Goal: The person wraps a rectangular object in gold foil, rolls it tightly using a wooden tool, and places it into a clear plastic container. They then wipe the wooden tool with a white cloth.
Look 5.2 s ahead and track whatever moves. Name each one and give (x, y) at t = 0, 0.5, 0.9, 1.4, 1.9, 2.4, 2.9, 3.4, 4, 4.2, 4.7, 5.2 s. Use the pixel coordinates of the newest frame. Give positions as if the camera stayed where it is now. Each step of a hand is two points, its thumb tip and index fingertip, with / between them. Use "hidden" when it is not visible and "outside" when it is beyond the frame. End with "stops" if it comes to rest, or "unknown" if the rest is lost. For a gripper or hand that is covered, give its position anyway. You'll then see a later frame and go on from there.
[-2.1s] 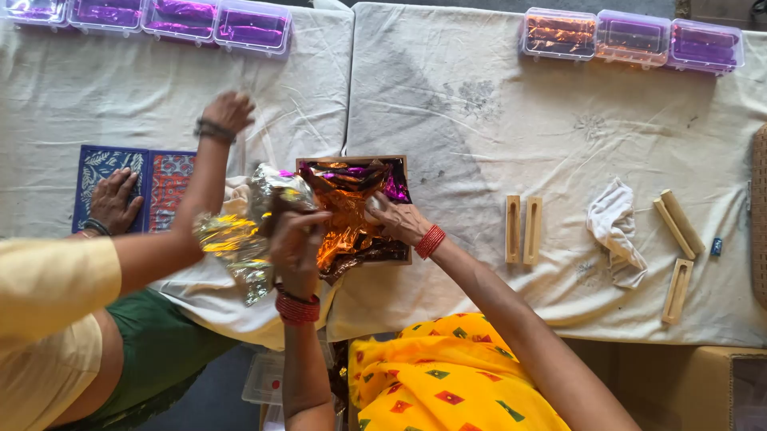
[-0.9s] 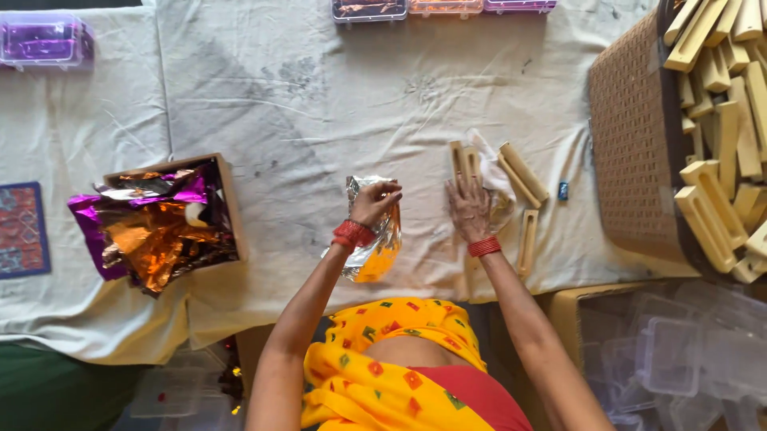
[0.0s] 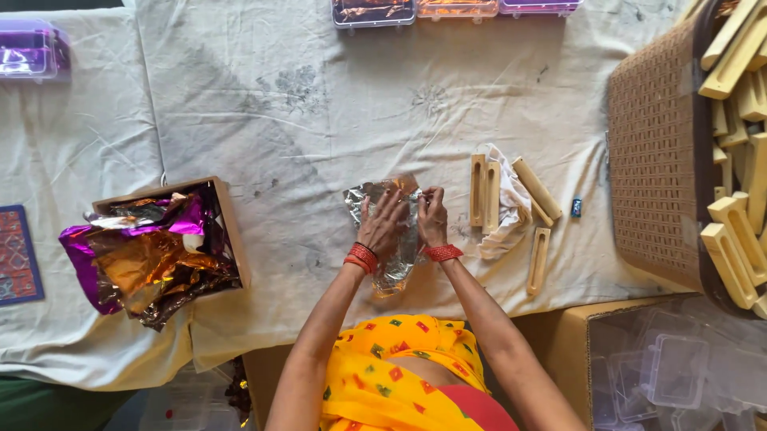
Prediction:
gold and silver foil sheet: (389, 233) (388, 207) (378, 213) (384, 211) (388, 211) (390, 213) (385, 214) (389, 199) (382, 198) (384, 204) stops
slotted wooden mould half: (477, 190) (477, 190) (477, 190) (477, 190) (466, 182) (415, 174) (415, 147) (406, 151) (378, 161) (373, 174) stops
left hand: (398, 213)/(398, 193) (384, 199)/(403, 176) (394, 177)/(397, 168) (406, 189)/(413, 170) (414, 193)/(414, 167) (412, 201)/(413, 169) (407, 204)/(410, 179) (395, 200)/(404, 175) (382, 228)/(394, 213) (392, 248)/(413, 239) (402, 279)/(419, 266) (406, 277)/(420, 266)
right hand: (423, 196)/(425, 190) (415, 205)/(421, 185) (404, 223)/(402, 200) (393, 265)/(389, 237) (456, 204)/(472, 182) (416, 192)/(422, 176) (407, 165)/(414, 152) (407, 172)/(404, 157) (396, 177)/(388, 154) (397, 180)/(380, 162) (404, 179)/(381, 162) (404, 183)/(380, 164)

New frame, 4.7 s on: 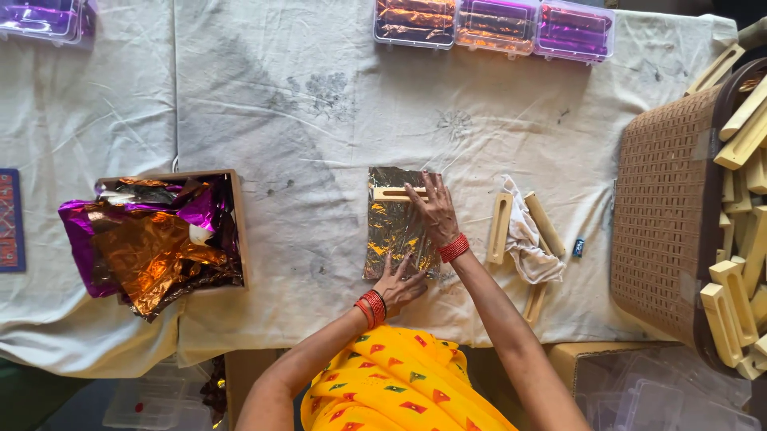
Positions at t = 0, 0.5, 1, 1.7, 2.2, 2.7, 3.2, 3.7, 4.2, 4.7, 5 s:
slotted wooden mould half: (500, 227) (500, 227) (500, 227) (476, 239) (475, 235) (404, 203) (401, 196) (401, 195) (407, 197) stops
left hand: (408, 299)/(426, 288) (412, 297)/(427, 288) (409, 298)/(426, 288) (405, 297)/(425, 284) (408, 294)/(427, 283) (409, 296)/(427, 282) (413, 290)/(429, 283) (410, 286)/(429, 279) (369, 202)/(378, 185) stops
right hand: (424, 201)/(405, 183) (424, 205)/(404, 184) (439, 216)/(445, 192) (469, 261)/(496, 242) (471, 251)/(484, 240) (423, 211)/(424, 194) (422, 205)/(419, 185) (421, 207)/(419, 185) (439, 210)/(434, 185) stops

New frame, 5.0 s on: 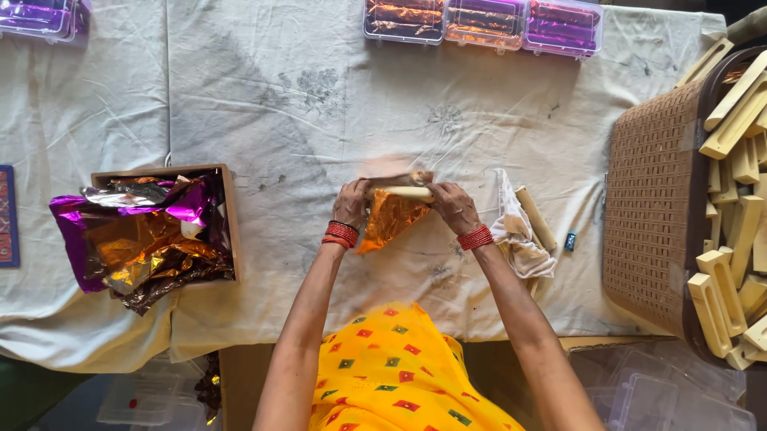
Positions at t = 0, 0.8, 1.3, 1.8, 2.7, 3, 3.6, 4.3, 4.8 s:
gold and silver foil sheet: (392, 214) (395, 204) (393, 212) (385, 217) (399, 229) (396, 233) stops
left hand: (361, 197)/(369, 182) (374, 193)/(370, 163) (371, 195)/(373, 188) (370, 196)/(374, 192) (372, 198)/(372, 196) (371, 200)/(371, 196) (372, 207)/(376, 197) (367, 208)/(370, 201) (391, 198)/(391, 193)
right hand: (432, 205)/(428, 185) (433, 203)/(426, 181) (432, 204)/(426, 183) (402, 217)/(397, 192) (448, 249)/(448, 252) (419, 205)/(422, 180) (428, 210)/(425, 202) stops

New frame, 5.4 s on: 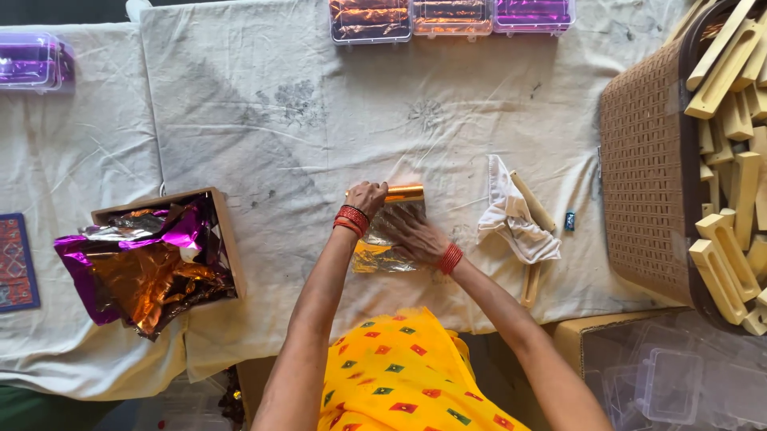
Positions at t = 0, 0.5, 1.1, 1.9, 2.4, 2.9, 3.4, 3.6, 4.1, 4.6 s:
left hand: (378, 197)/(380, 188) (376, 191)/(378, 191) (376, 197)/(380, 190) (380, 199)/(382, 189) (380, 206)/(380, 191) (373, 201)/(375, 196) (375, 210)/(379, 194) (380, 218)/(378, 194) (379, 213)/(378, 200) (376, 211)/(377, 200)
right hand: (393, 247)/(380, 223) (395, 275)/(378, 259) (387, 251)/(379, 235) (395, 206)/(388, 186) (402, 205)/(389, 188) (401, 209)/(395, 188) (402, 210)/(396, 194) stops

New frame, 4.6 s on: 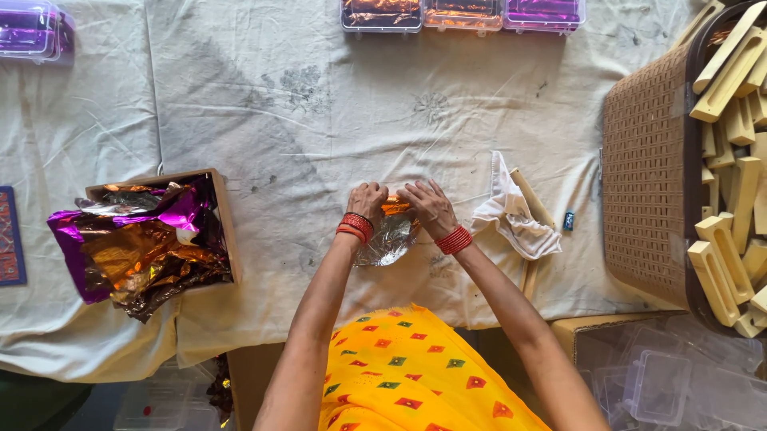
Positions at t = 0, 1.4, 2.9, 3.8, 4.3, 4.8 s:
gold and silver foil sheet: (391, 226) (383, 219) (383, 223) (391, 249) (393, 241) (398, 245)
left hand: (379, 207)/(381, 196) (370, 204)/(376, 184) (372, 208)/(371, 189) (374, 231)/(375, 218) (378, 225)/(373, 211) (377, 224)/(373, 211)
right hand: (408, 208)/(401, 192) (414, 194)/(404, 180) (411, 210)/(410, 189) (416, 235)/(417, 220) (416, 224)/(417, 207) (400, 287)/(392, 261)

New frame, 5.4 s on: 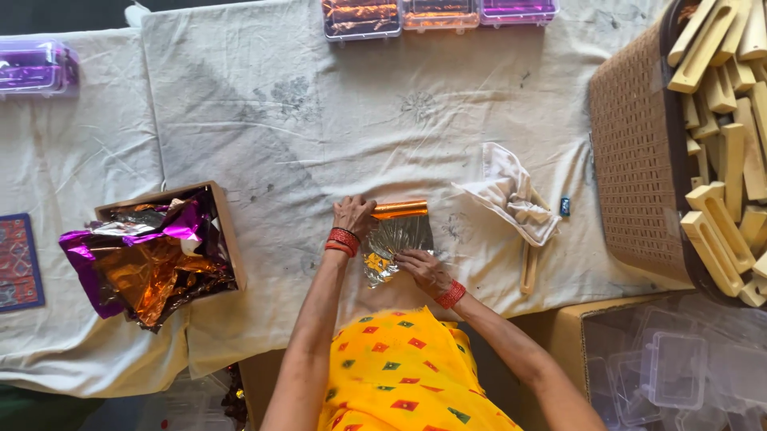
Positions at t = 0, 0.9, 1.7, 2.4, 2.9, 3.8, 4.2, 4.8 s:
right hand: (407, 267)/(396, 261) (401, 230)/(399, 217) (407, 216)/(397, 220) (405, 209)/(393, 216) (392, 201)/(394, 214) (391, 210)/(397, 222) (396, 209)/(391, 217) (434, 221)/(412, 225)

